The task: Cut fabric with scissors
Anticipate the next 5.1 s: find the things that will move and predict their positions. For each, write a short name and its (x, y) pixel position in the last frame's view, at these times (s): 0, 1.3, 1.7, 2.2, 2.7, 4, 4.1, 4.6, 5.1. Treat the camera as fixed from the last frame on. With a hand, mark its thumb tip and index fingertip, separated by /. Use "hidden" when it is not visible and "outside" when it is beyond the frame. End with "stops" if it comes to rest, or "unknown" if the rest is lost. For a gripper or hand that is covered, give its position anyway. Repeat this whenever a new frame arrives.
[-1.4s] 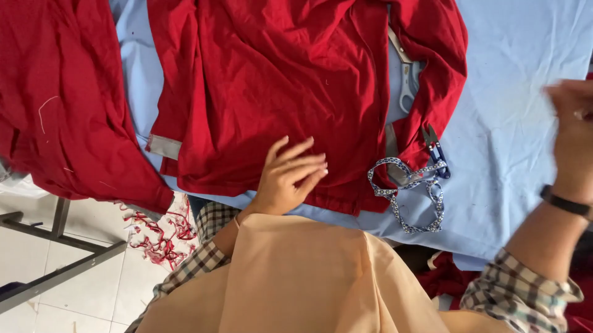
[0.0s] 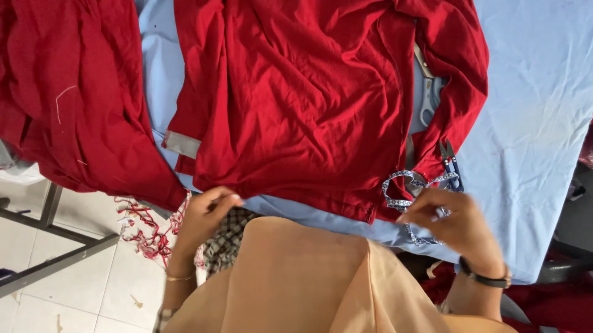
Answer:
thread snips with patterned lanyard: (449, 164) (444, 96) (441, 101) (413, 111) (416, 95) (555, 101) (526, 101) (553, 152) (425, 214)
red long-sleeved shirt with grey cuffs: (310, 97) (310, 97) (310, 97) (301, 67) (303, 74) (313, 90) stops
red shirt with grey side panel: (79, 97) (79, 97) (71, 81) (103, 61) (103, 61) (103, 61) (103, 61) (103, 61) (64, 118)
left hand: (235, 197)/(241, 204) (156, 220)/(148, 222) (212, 148)/(184, 131) (387, 110)/(391, 90) (370, 96)/(376, 93) (245, 201)/(245, 202) (220, 212)/(214, 203) (212, 208)/(206, 201) (214, 168)/(190, 148)
right hand: (400, 218)/(405, 221) (428, 99)/(430, 104) (419, 99)/(419, 103) (384, 103)/(386, 105) (400, 99)/(406, 99) (524, 94)/(523, 88) (483, 101)/(497, 103) (533, 153)/(523, 158) (403, 227)/(408, 200)

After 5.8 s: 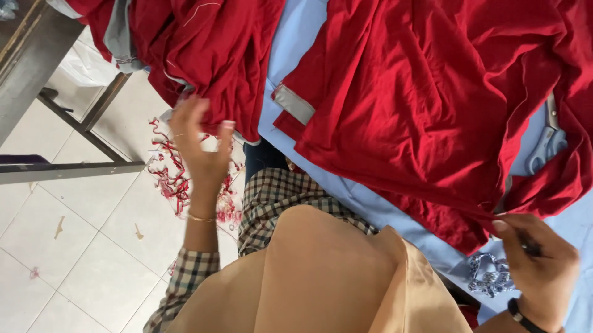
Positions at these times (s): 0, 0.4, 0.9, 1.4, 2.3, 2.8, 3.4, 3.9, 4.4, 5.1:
thread snips with patterned lanyard: (530, 246) hidden hidden hidden (364, 90) (330, 90) (360, 80) (332, 87) (350, 77) (341, 48)
red long-sleeved shirt with grey cuffs: (426, 106) (447, 107) (448, 107) (453, 106) (463, 103) (451, 101) (453, 105) (454, 101) (454, 101) (452, 106)
left hand: (227, 124)/(206, 106) (306, 106)/(299, 100) (233, 21)/outside (325, 132)/(310, 131) (329, 71)/(325, 75) (312, 74)/(308, 83) (328, 76)/(321, 75) (317, 74)/(314, 77) (307, 76)/(311, 90) (324, 139)/(327, 136)

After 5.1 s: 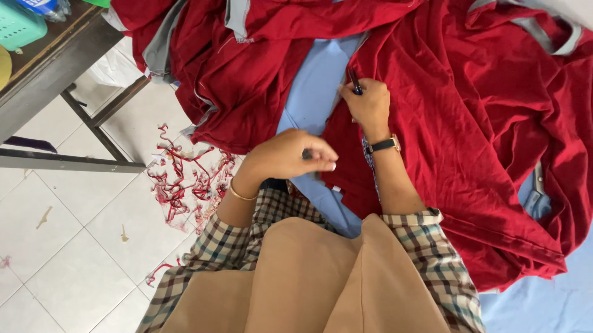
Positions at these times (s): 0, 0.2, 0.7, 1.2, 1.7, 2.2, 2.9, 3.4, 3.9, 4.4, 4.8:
thread snips with patterned lanyard: (355, 83) (365, 84) (363, 88) (364, 89) (357, 90) (351, 86) (360, 95) (346, 99) (343, 103) (381, 107) (434, 116)
left hand: (332, 161)/(335, 159) (332, 96)/(326, 85) (338, 77)/(339, 79) (344, 86)/(345, 85) (335, 76)/(334, 80) (338, 80)/(336, 81) (327, 77)/(328, 81) (329, 80)/(331, 85) (316, 76)/(322, 82) (259, 155)/(265, 178) (231, 204)/(227, 193)
right hand: (344, 85)/(347, 86) (351, 89)/(349, 88) (353, 87)/(349, 88) (353, 90)/(349, 89) (344, 86)/(357, 87) (346, 88)/(358, 92) (346, 97)/(352, 101) (340, 105)/(350, 105) (339, 106)/(347, 110) (380, 77)/(370, 93) (441, 82)/(418, 89)

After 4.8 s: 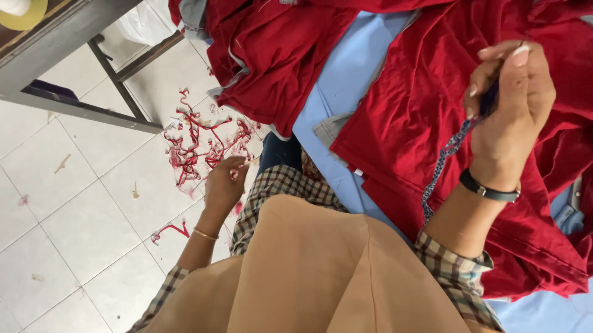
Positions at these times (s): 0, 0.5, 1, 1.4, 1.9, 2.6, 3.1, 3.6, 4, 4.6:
thread snips with patterned lanyard: (489, 94) (380, 139) (361, 151) (351, 151) (353, 146) (363, 138) (385, 144) (423, 131) (407, 145) (383, 144)
red long-sleeved shirt with grey cuffs: (473, 148) (476, 147) (481, 146) (484, 146) (491, 143) (496, 146) (483, 148) stops
left hand: (249, 170)/(247, 160) (343, 151)/(332, 146) (333, 149)/(332, 146) (334, 149)/(332, 146) (345, 144)/(344, 147) (358, 139)/(358, 140) (260, 142)/(258, 148) (335, 140)/(317, 113) (329, 131)/(320, 128) (314, 127)/(312, 124)
right hand: (507, 55)/(477, 63) (376, 140)/(368, 141) (353, 152)/(359, 147) (353, 155)/(358, 152) (353, 150)/(363, 144) (363, 142)/(371, 141) (358, 151)/(373, 139) (407, 129)/(403, 133) (387, 134)/(388, 135) (365, 143)/(368, 141)

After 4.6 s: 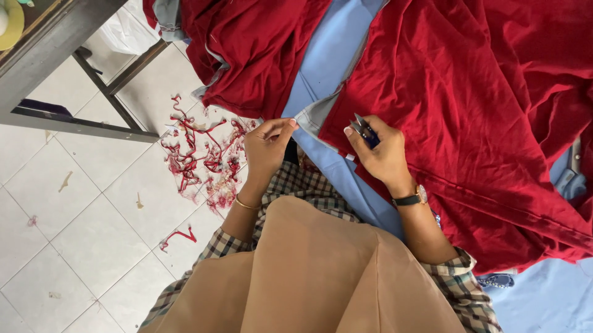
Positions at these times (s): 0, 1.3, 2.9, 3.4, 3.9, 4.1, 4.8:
thread snips with patterned lanyard: (366, 131) (310, 127) hidden hidden hidden hidden (581, 248)
red long-sleeved shirt with grey cuffs: (465, 125) (466, 119) (487, 120) (505, 136) (515, 141) (512, 140) (529, 150)
left hand: (295, 120)/(294, 118) (292, 120)/(291, 119) (287, 122)/(291, 123) (335, 123)/(327, 113) (361, 137)/(345, 126) (354, 129)/(342, 130) (368, 96)/(350, 58)
right hand: (347, 131)/(351, 130) (311, 132)/(322, 132) unknown

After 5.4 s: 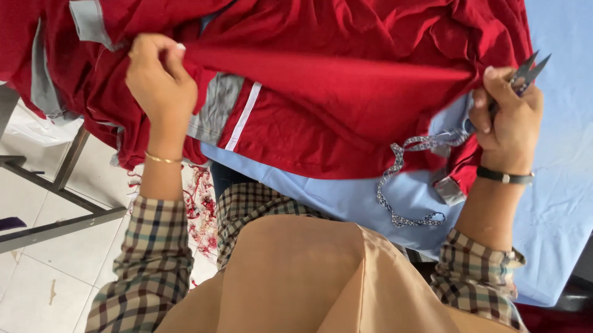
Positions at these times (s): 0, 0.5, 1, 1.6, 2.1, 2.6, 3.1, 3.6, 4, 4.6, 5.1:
thread snips with patterned lanyard: (524, 76) (425, 96) (458, 102) (329, 123) (329, 126) (334, 126) (341, 120) (351, 124) (337, 133) (339, 126) (385, 101)
red long-sleeved shirt with grey cuffs: (347, 74) (326, 65) stops
left hand: (175, 50)/(175, 55) (292, 111)/(294, 84) (306, 114)/(303, 104) (315, 125)/(314, 124) (309, 124)/(308, 124) (307, 126)/(306, 127) (309, 131)/(308, 136) (300, 133)/(304, 138) (305, 130)/(309, 135) (306, 131)/(311, 135) (290, 160)/(295, 165)
right hand: (484, 72)/(483, 87) (393, 116)/(414, 107) (439, 94)/(449, 94) (327, 131)/(338, 123) (326, 134)/(336, 124) (330, 134)/(339, 126) (334, 126)/(345, 122) (335, 137)/(350, 123) (332, 140)/(342, 136) (334, 132)/(345, 130) (374, 107)/(386, 110)

